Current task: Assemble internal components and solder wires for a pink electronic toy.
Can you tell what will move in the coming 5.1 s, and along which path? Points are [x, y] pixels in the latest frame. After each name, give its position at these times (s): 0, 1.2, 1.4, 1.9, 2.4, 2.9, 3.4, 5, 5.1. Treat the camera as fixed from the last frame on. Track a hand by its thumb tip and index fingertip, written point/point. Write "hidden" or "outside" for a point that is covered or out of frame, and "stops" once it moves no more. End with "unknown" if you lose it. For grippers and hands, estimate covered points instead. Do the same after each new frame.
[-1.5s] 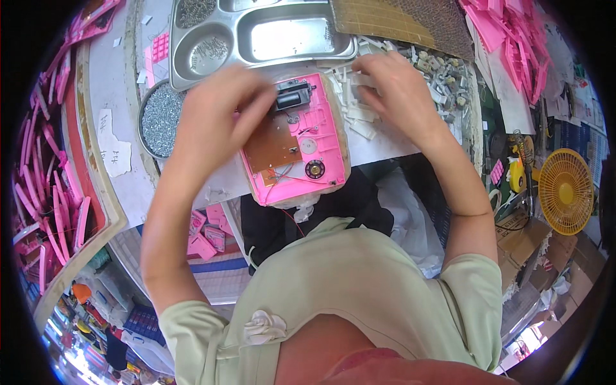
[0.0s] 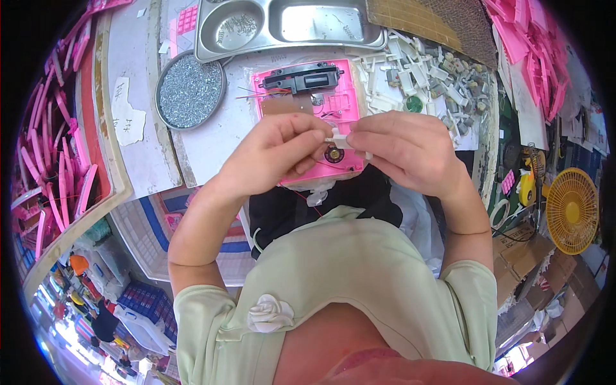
white plastic latch piece: [341, 140] [355, 130] [343, 130] [333, 130] [344, 129] stops
small metal motor: hidden hidden hidden hidden [447, 126] [409, 140] [428, 118] [419, 102] [428, 110]
small white plastic cam: hidden hidden hidden hidden [309, 117] [389, 119] [405, 107] hidden hidden
left hand: [320, 136]/[333, 144] [302, 122]/[301, 117] [307, 122]/[306, 116] [308, 121]/[305, 119] [300, 118]/[299, 117] [397, 133]/[385, 125] [401, 107]/[412, 95] [348, 149]/[354, 140] [347, 159]/[352, 148]
right hand: [367, 152]/[356, 136] [369, 140]/[365, 123] [361, 137]/[350, 122] [349, 139]/[342, 126] [449, 129]/[449, 114] [404, 135]/[403, 122] [427, 135]/[427, 104] [419, 112]/[416, 89] [416, 129]/[420, 97]

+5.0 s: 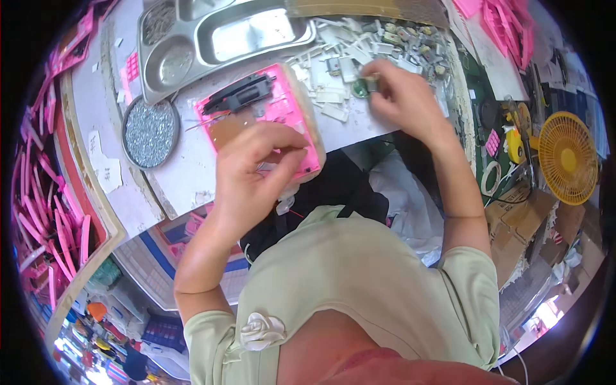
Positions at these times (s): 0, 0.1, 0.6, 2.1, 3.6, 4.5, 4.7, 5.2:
small metal motor: [371, 84] [375, 91] [304, 145] [321, 94] [290, 106] hidden hidden hidden
small white plastic cam: hidden hidden [301, 160] [311, 98] hidden hidden hidden hidden
bunch of thin colored wires: [204, 122] [204, 122] hidden [199, 124] [227, 120] [225, 138] [225, 139] [221, 123]
left hand: [296, 152]/[300, 142] [299, 161]/[301, 150] [297, 166]/[282, 144] [292, 134]/[289, 124] [223, 131]/[218, 126] [231, 142]/[222, 138] [232, 141]/[223, 139] [218, 135]/[209, 130]
right hand: [373, 94]/[363, 72] [368, 114]/[364, 79] [310, 165]/[292, 130] [320, 109]/[319, 89] [297, 113]/[292, 96] [252, 120]/[238, 114] [250, 123]/[238, 116] [269, 117]/[259, 110]

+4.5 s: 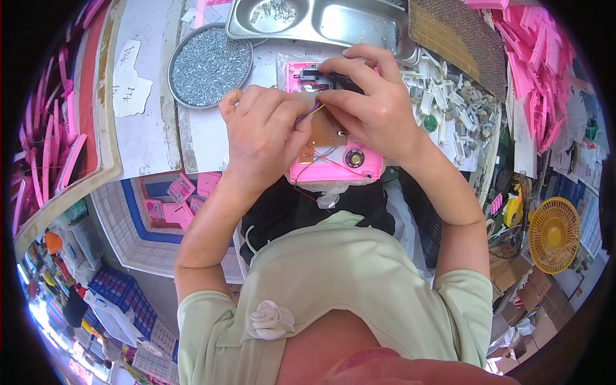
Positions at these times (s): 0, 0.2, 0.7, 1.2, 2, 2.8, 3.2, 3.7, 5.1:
bunch of thin colored wires: [310, 112] [309, 112] [309, 95] [364, 100] [366, 105] [359, 107] [355, 111] [350, 116] [350, 118]
black soldering iron: hidden hidden hidden hidden hidden [524, 212] [522, 223] [454, 181] [431, 169]
left hand: [303, 118]/[303, 110] [304, 117]/[303, 112] [291, 105]/[288, 95] [359, 108]/[366, 94] [360, 118]/[372, 97] [353, 107]/[357, 102] [362, 114]/[363, 109] [355, 118]/[358, 112] [353, 119]/[357, 115]
right hand: [335, 107]/[329, 95] [333, 109]/[329, 97] [351, 111]/[351, 101] [372, 110]/[375, 98] [377, 113]/[380, 103] [505, 193]/[504, 189] [525, 225]/[522, 222] [444, 186]/[456, 175] [400, 173]/[418, 162]

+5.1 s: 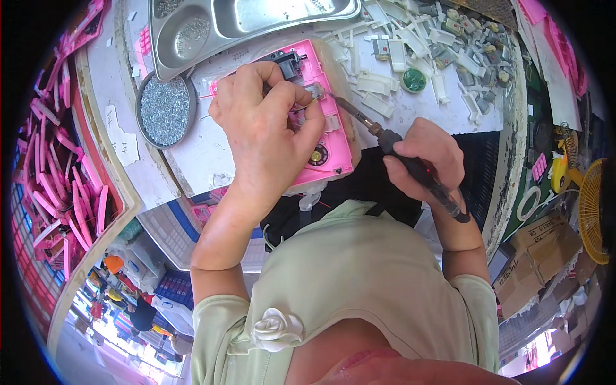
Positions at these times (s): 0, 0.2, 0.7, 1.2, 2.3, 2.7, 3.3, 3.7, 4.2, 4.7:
bunch of thin colored wires: [298, 110] [298, 110] [297, 110] [297, 109] hidden hidden hidden hidden [246, 104] [266, 103]
black soldering iron: [401, 153] [406, 152] [418, 149] [422, 148] [389, 142] [392, 149] [392, 149] [399, 148] [401, 141] [378, 136]
right hand: [383, 155]/[395, 141] [387, 154]/[403, 141] [395, 153]/[411, 140] [394, 153]/[412, 139] [367, 149]/[378, 136] [368, 152]/[380, 142] [369, 150]/[380, 142] [375, 149]/[389, 139] [387, 137]/[404, 125] [365, 133]/[383, 112]

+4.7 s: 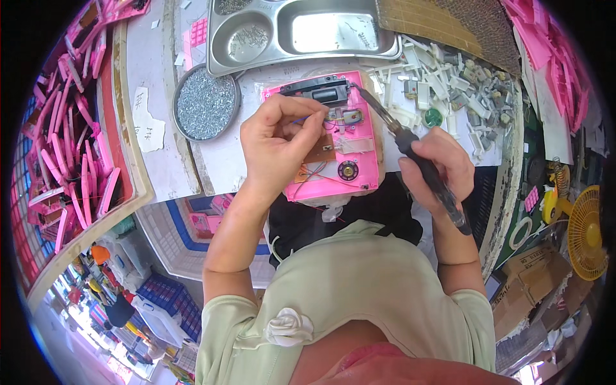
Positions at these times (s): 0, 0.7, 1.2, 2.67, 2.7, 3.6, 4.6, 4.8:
bunch of thin colored wires: [313, 117] [324, 108] [326, 111] [315, 111] [315, 111] [315, 110] [310, 113] [310, 113]
black soldering iron: [416, 155] [359, 99] [359, 98] [389, 160] [389, 160] [395, 160] [390, 152] [390, 151]
right hand: [394, 156]/[414, 139] [331, 109]/[340, 63] [334, 115]/[340, 75] [375, 156]/[371, 145] [375, 156]/[371, 145] [383, 157]/[376, 151] [379, 145]/[369, 138] [378, 144]/[368, 139]

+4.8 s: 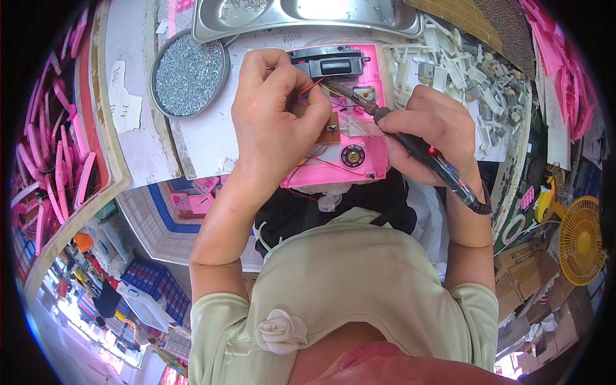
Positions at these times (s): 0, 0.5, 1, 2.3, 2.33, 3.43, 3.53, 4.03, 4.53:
black soldering iron: [405, 140] [407, 139] [424, 147] [446, 153] [446, 154] [383, 109] [395, 122] [438, 184] [431, 182]
left hand: [312, 91]/[306, 88] [313, 91]/[304, 87] [313, 91]/[304, 86] [312, 92]/[304, 85] [311, 92]/[303, 84] [342, 123]/[338, 117] [344, 127]/[342, 120] [342, 142]/[345, 133] [338, 145]/[343, 134]
right hand: [389, 129]/[384, 123] [391, 131]/[388, 121] [408, 140]/[407, 133] [431, 147]/[439, 137] [432, 147]/[439, 137] [363, 122]/[366, 85] [374, 130]/[382, 99] [421, 185]/[422, 172] [411, 183]/[410, 171]

